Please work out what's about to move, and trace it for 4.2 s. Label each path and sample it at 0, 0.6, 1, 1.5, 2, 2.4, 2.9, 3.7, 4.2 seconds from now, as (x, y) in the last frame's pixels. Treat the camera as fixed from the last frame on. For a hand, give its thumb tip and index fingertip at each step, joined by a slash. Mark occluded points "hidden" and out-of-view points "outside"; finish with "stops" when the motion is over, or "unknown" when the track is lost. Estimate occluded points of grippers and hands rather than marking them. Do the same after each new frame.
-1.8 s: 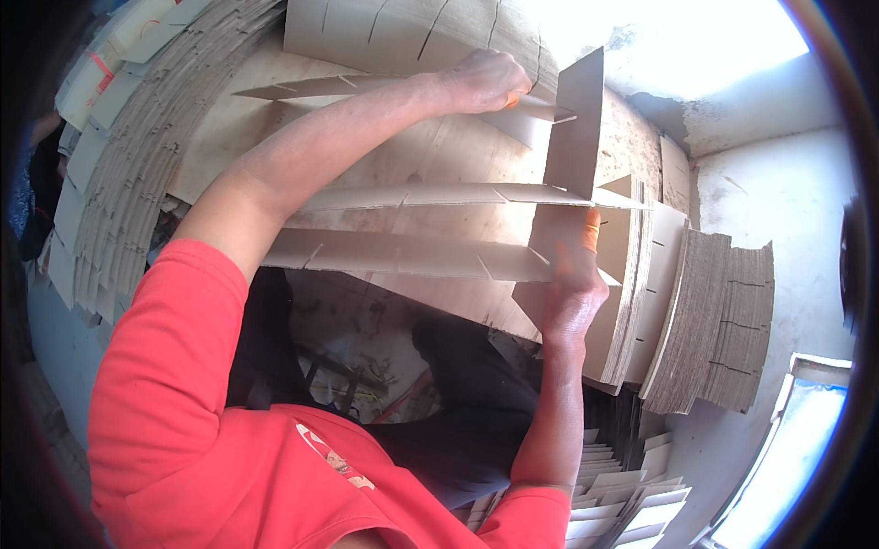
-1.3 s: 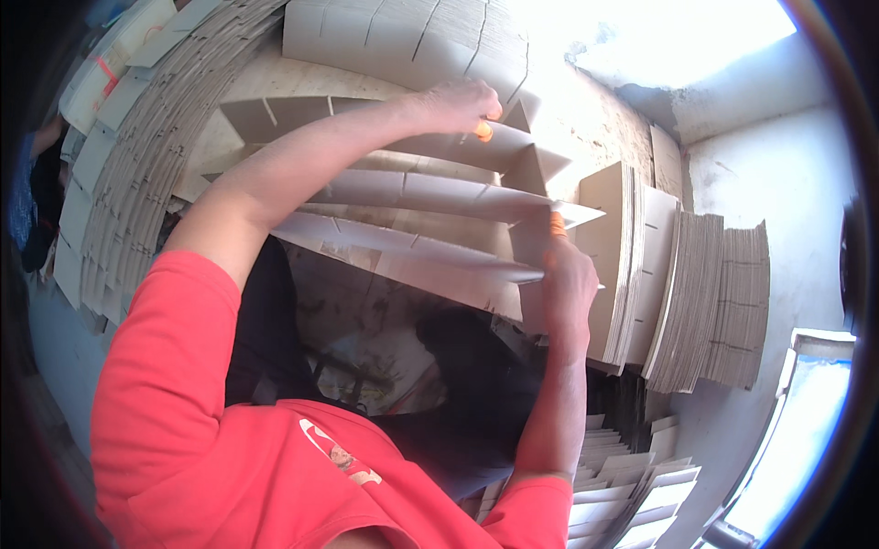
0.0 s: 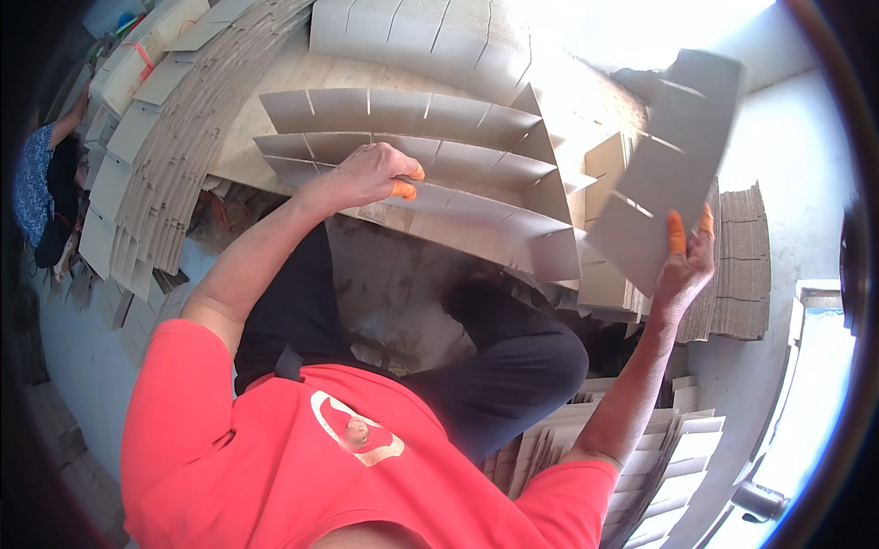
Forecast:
long slotted cardboard strip: (419, 113) (419, 113) (419, 113) (419, 113) (395, 89) (395, 91) (419, 99) stops
long slotted cardboard strip: (439, 202) (427, 205) (427, 206) (423, 197) (423, 197) (423, 197) (423, 197) (423, 197) (413, 204)
short slotted cardboard strip: (669, 172) (555, 156) (553, 156) (537, 156) (534, 151) (509, 160) (507, 178) stops
short slotted cardboard strip: hidden hidden hidden hidden hidden hidden hidden (683, 149) (477, 138)
left hand: (408, 194)/(413, 178) (419, 199)/(420, 190) (419, 200)/(421, 192) (446, 143)/(439, 129) (439, 92)/(441, 92) (436, 91)/(436, 90) (443, 121)/(452, 91) (404, 201)/(405, 171) (405, 194)/(402, 191)
right hand: (670, 219)/(697, 200) (586, 205)/(605, 169) (590, 202)/(599, 162) (568, 202)/(583, 168) (575, 207)/(579, 164) (536, 196)/(542, 162) (601, 203)/(610, 187) (670, 217)/(689, 215) (527, 181)/(542, 137)

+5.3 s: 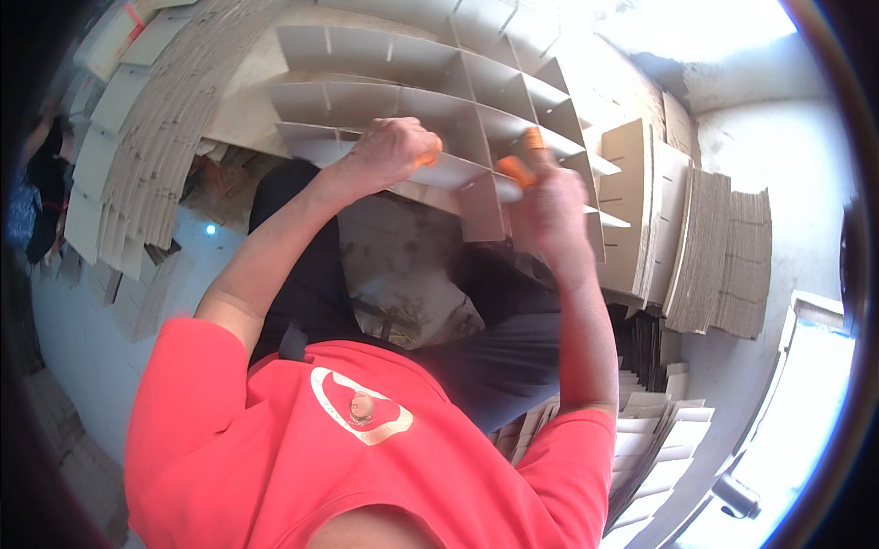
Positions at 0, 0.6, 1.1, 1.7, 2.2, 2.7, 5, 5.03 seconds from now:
long slotted cardboard strip: (456, 170) (458, 173) (457, 174) (406, 162) (406, 151) (458, 166) (395, 139) (391, 141)
short slotted cardboard strip: hidden hidden (710, 154) (445, 96) (413, 101) (389, 59) stops
left hand: (432, 157)/(431, 152) (431, 163)/(433, 148) (370, 153)/(376, 120) (376, 145)/(370, 142) (388, 142)/(381, 142) (389, 143)/(391, 130) (351, 125)/(352, 124) (352, 125)/(353, 122)
right hand: (533, 180)/(539, 150) (634, 241)/(648, 248) (685, 216)/(700, 212) (495, 149)/(507, 135) (446, 149)/(453, 118) (491, 144)/(484, 134) (384, 111)/(384, 80) (384, 114)/(383, 84)

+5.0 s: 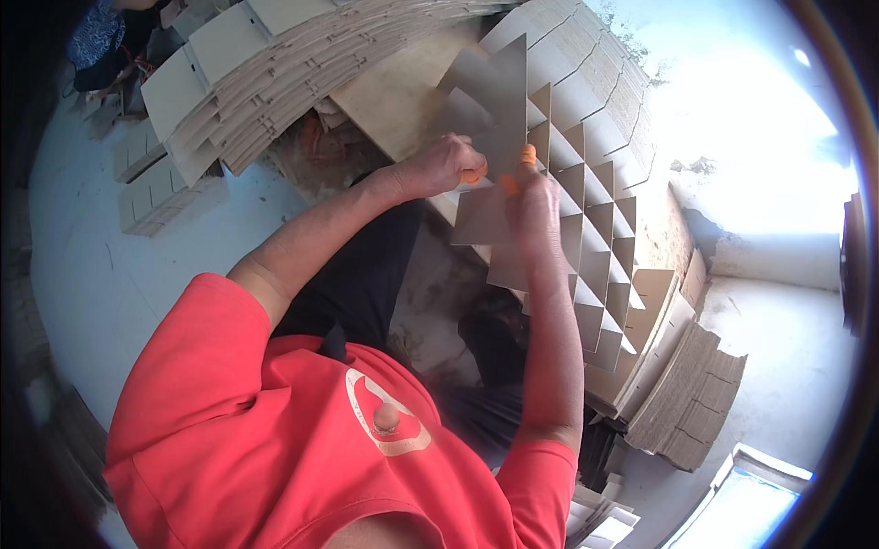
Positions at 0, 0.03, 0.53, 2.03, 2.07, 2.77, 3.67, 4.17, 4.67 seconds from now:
short slotted cardboard strip: hidden hidden hidden hidden hidden hidden (705, 324) (678, 244) (683, 244)
long slotted cardboard strip: hidden hidden hidden hidden hidden hidden hidden (586, 97) (563, 160)
left hand: (474, 175)/(475, 174) (474, 174)/(476, 173) (478, 186)/(498, 160) outside outside (451, 219)/(463, 202) (596, 160)/(608, 140) (617, 145)/(626, 141) (608, 214)/(606, 211)
right hand: (512, 182)/(522, 156) (510, 184)/(519, 159) (536, 182)/(544, 170) (595, 290)/(601, 277) (597, 284)/(599, 275) (630, 340)/(651, 346) (695, 355)/(691, 361) (671, 283)/(676, 285) (670, 279)/(676, 281)

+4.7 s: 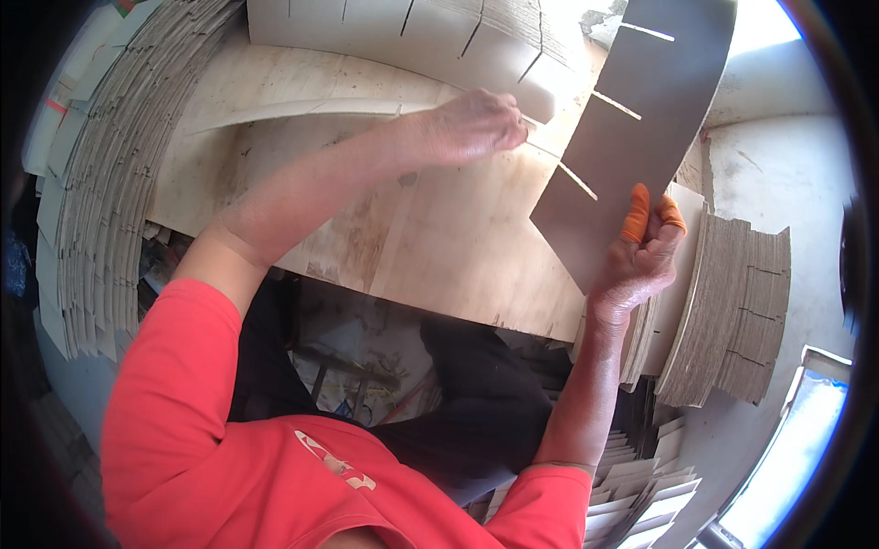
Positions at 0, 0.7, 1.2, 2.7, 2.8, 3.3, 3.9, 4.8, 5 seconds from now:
short slotted cardboard strip: (639, 130) (585, 130) (606, 139) (606, 121) (600, 127) (589, 128) (583, 131) (583, 144) (588, 148)
long slotted cardboard strip: (391, 107) (412, 159) (418, 190) (430, 201) (429, 204) (439, 219) (431, 224) stops
long slotted cardboard strip: hidden hidden hidden (398, 65) (397, 73) (400, 89) (393, 99) (432, 138) (441, 144)
left hand: (502, 138)/(496, 136) (519, 216)/(520, 215) (518, 130)/(518, 90) (505, 88)/(502, 87) (514, 92)/(510, 92) (520, 116)/(522, 117) (519, 120)/(514, 121) (509, 59)/(505, 25) (496, 40)/(497, 27)
right hand: (639, 200)/(651, 198) (598, 186)/(614, 179) (596, 195)/(618, 181) (595, 189)/(628, 165) (595, 187)/(629, 162) (592, 201)/(625, 160) (587, 202)/(613, 158) (580, 209)/(608, 173) (582, 205)/(618, 173)

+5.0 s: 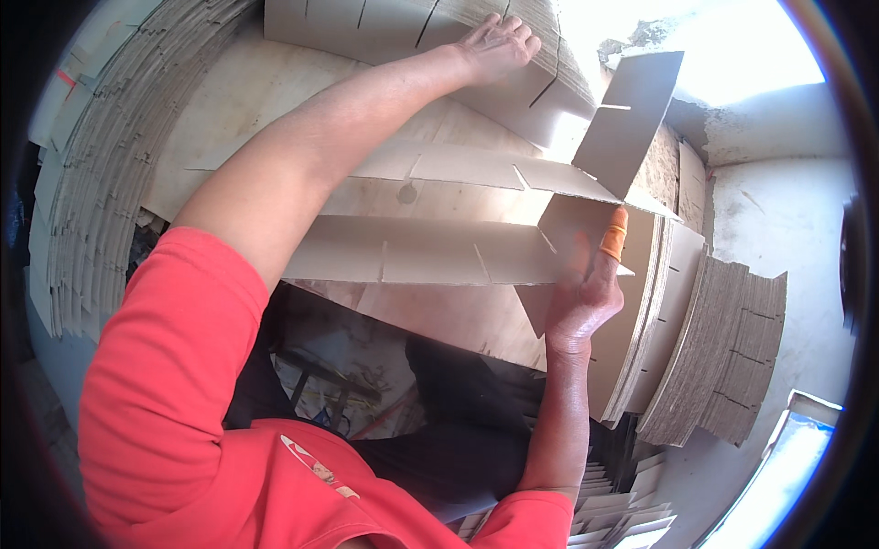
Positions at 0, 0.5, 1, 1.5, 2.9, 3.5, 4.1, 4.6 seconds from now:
short slotted cardboard strip: (597, 185) (580, 173) (575, 194) (553, 236) (541, 380) stops
long slotted cardboard strip: (426, 251) (416, 259) (419, 274) (404, 298) (410, 287) (391, 274) (391, 248) (384, 247)
long slotted cardboard strip: (446, 166) (431, 167) (435, 187) (422, 215) (402, 178) stops
long slotted cardboard strip: hidden (409, 38) (407, 63) (413, 92) (390, 124) stops
short slotted cardboard strip: hidden hidden hidden hidden (652, 286) (582, 254) (559, 232) (527, 223)
left hand: (513, 62)/(516, 48) (517, 72)/(519, 62) (530, 103)/(528, 93) (527, 141)/(523, 128) (393, 279)/(400, 230) (415, 263)/(412, 259) (442, 267)/(441, 255) (443, 258)/(436, 256)
right hand: (583, 240)/(623, 211) (569, 249)/(602, 216) (576, 273)/(596, 225) (571, 292)/(567, 265) (664, 350)/(662, 351) (607, 331)/(644, 296) (593, 300)/(616, 261) (555, 284)/(562, 272)

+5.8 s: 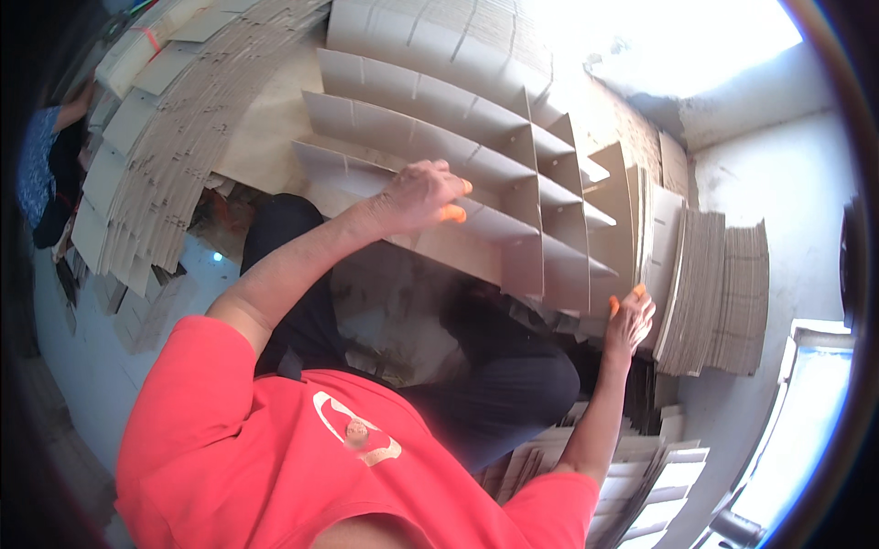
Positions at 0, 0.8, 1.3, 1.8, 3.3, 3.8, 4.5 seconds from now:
long slotted cardboard strip: (460, 213) (449, 207) (447, 200) (455, 197) (464, 207) (464, 207) (417, 193)
short slotted cardboard strip: hidden (528, 154) (514, 155) (505, 151) (481, 177) stops
short slotted cardboard strip: hidden hidden hidden hidden hidden (685, 217) (468, 123)
left hand: (457, 218)/(464, 189) (444, 199)/(443, 191) (447, 195)/(442, 189) (450, 193)/(441, 189) (426, 195)/(436, 162) (421, 189)/(425, 156) (399, 173)/(393, 175)
right hand: (617, 300)/(640, 288) (564, 240)/(595, 203) (550, 236)/(573, 200) (537, 241)/(555, 200) (625, 291)/(642, 290) (673, 272)/(676, 277) (500, 155)/(520, 118)

